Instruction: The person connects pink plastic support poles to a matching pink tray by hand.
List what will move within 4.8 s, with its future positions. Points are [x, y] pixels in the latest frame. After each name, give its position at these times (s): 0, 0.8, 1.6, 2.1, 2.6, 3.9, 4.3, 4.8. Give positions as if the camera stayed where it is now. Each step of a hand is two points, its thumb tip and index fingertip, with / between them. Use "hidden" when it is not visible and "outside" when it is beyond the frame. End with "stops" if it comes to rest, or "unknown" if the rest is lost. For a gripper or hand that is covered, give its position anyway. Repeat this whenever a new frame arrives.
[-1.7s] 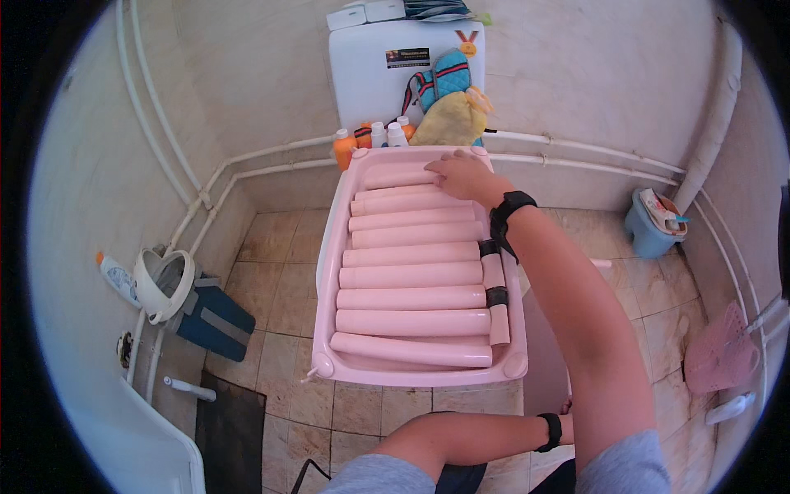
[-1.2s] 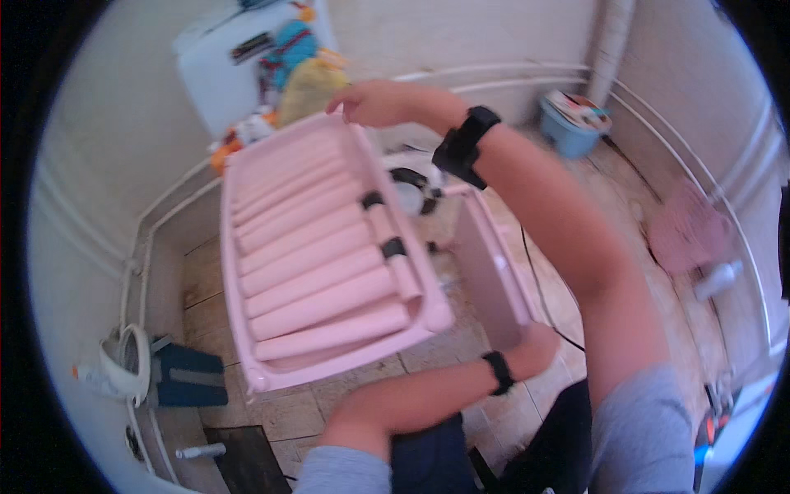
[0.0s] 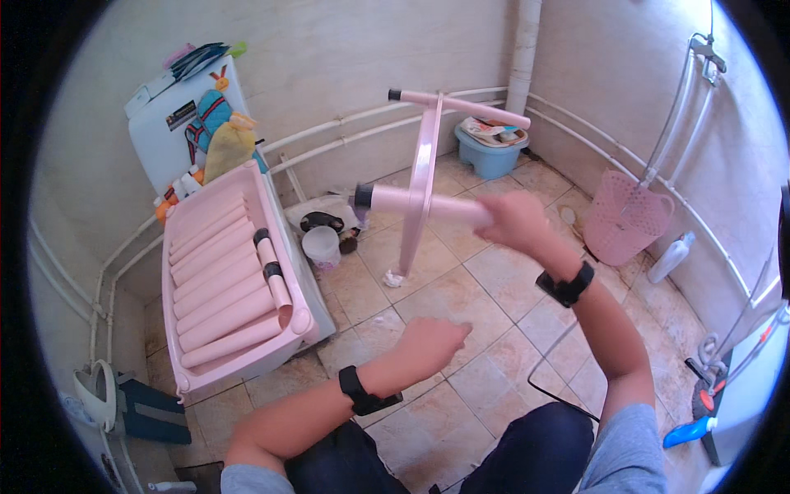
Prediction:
pink plastic tray: [420, 185] [436, 248] [449, 290] [437, 294] [456, 300] [508, 300] [503, 297] [505, 294]
long pink support pole: [459, 210] [466, 326] [456, 365] [473, 371] [488, 377] [533, 379] [532, 363] [533, 358]
short pink leg with black cap: [380, 198] [364, 299] hidden hidden hidden [364, 344] [297, 264] [252, 197]
left hand: [454, 340]/[459, 333] [424, 334]/[449, 284] [408, 370]/[428, 321] [425, 374]/[443, 328] [441, 370]/[456, 330] [421, 360]/[460, 336] [338, 280]/[353, 232] [259, 178]/[249, 170]
right hand: [483, 227]/[483, 210] [472, 348]/[473, 328] [478, 380]/[474, 369] [493, 378]/[490, 366] [515, 394]/[513, 386] [544, 407]/[552, 398] [542, 399]/[552, 388] [538, 395]/[547, 386]

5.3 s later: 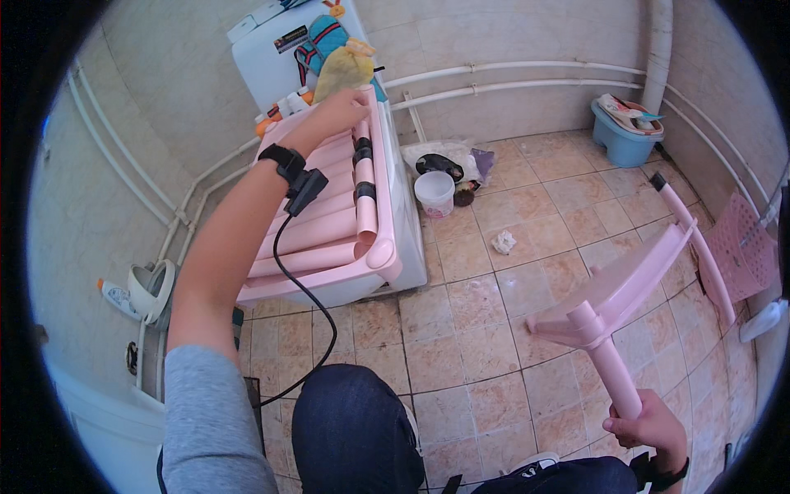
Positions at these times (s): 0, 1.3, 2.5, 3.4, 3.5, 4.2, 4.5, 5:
pink plastic tray: [614, 291] [577, 251] [575, 279] [573, 306] [572, 305] [570, 287] [576, 284] [540, 336]
long pink support pole: [615, 377] [572, 374] [569, 390] [580, 442] [580, 444] [586, 443] [591, 436] [631, 317]
left hand: [366, 108]/[364, 100] [524, 343]/[552, 311] [540, 346]/[563, 319] [531, 421]/[540, 392] [531, 421]/[540, 392] [527, 413]/[539, 394] [529, 415]/[542, 392] [548, 341]/[564, 298]
right hand: [606, 426]/[619, 418] [586, 415]/[587, 405] [599, 423]/[595, 413] [628, 459]/[620, 449] [628, 460]/[621, 449] [623, 461]/[616, 446] [632, 445]/[623, 428] [590, 318]/[598, 311]

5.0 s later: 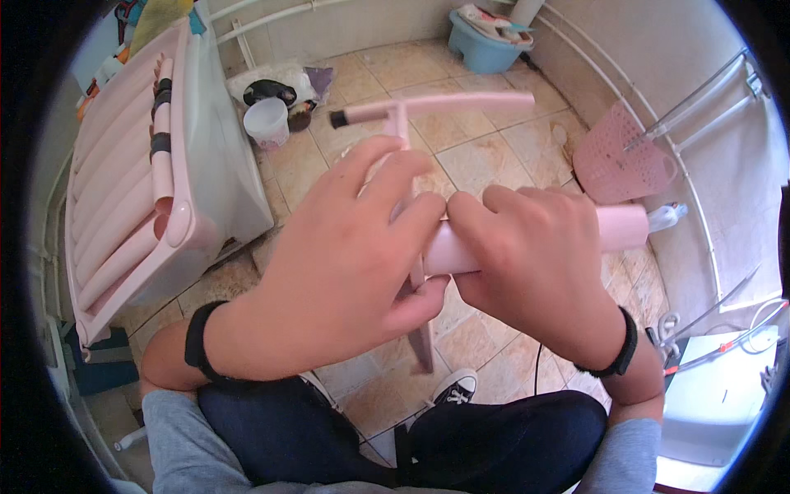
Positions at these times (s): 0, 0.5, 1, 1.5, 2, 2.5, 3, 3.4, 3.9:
pink plastic tray: [413, 278] [420, 315] [436, 302] [438, 228] [456, 240] [422, 157] [410, 154] [405, 162] [402, 183]
long pink support pole: [531, 237] [540, 239] [554, 258] [549, 299] [563, 297] [497, 256] [459, 266] [463, 281] [455, 304]
left hand: [427, 283]/[436, 225] [418, 262]/[429, 192] [439, 303]/[443, 245] [440, 335]/[459, 271] [455, 338]/[480, 276] [412, 270]/[448, 220] [402, 276]/[429, 198] [384, 290]/[413, 205] [372, 317]/[407, 232]
right hand: [475, 243]/[484, 233] [485, 238]/[492, 227] [498, 260]/[509, 253] [515, 298]/[523, 289] [534, 295]/[534, 275] [511, 269]/[515, 238] [465, 279]/[461, 260] [461, 295]/[464, 279] [476, 315]/[477, 294]

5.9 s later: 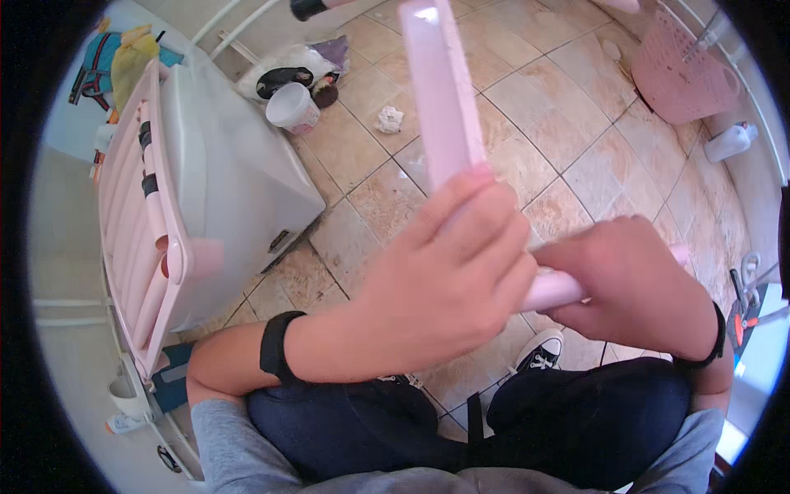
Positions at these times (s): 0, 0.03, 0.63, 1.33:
pink plastic tray: [444, 105] [451, 103] [498, 126] [513, 147]
long pink support pole: [565, 287] [565, 292] [591, 310] [609, 328]
left hand: [484, 310]/[494, 268] [487, 312]/[498, 272] [546, 301]/[543, 263] [510, 291]/[516, 269]
right hand: [553, 301]/[557, 284] [560, 304]/[567, 292] [568, 326]/[575, 310] [605, 332]/[607, 314]

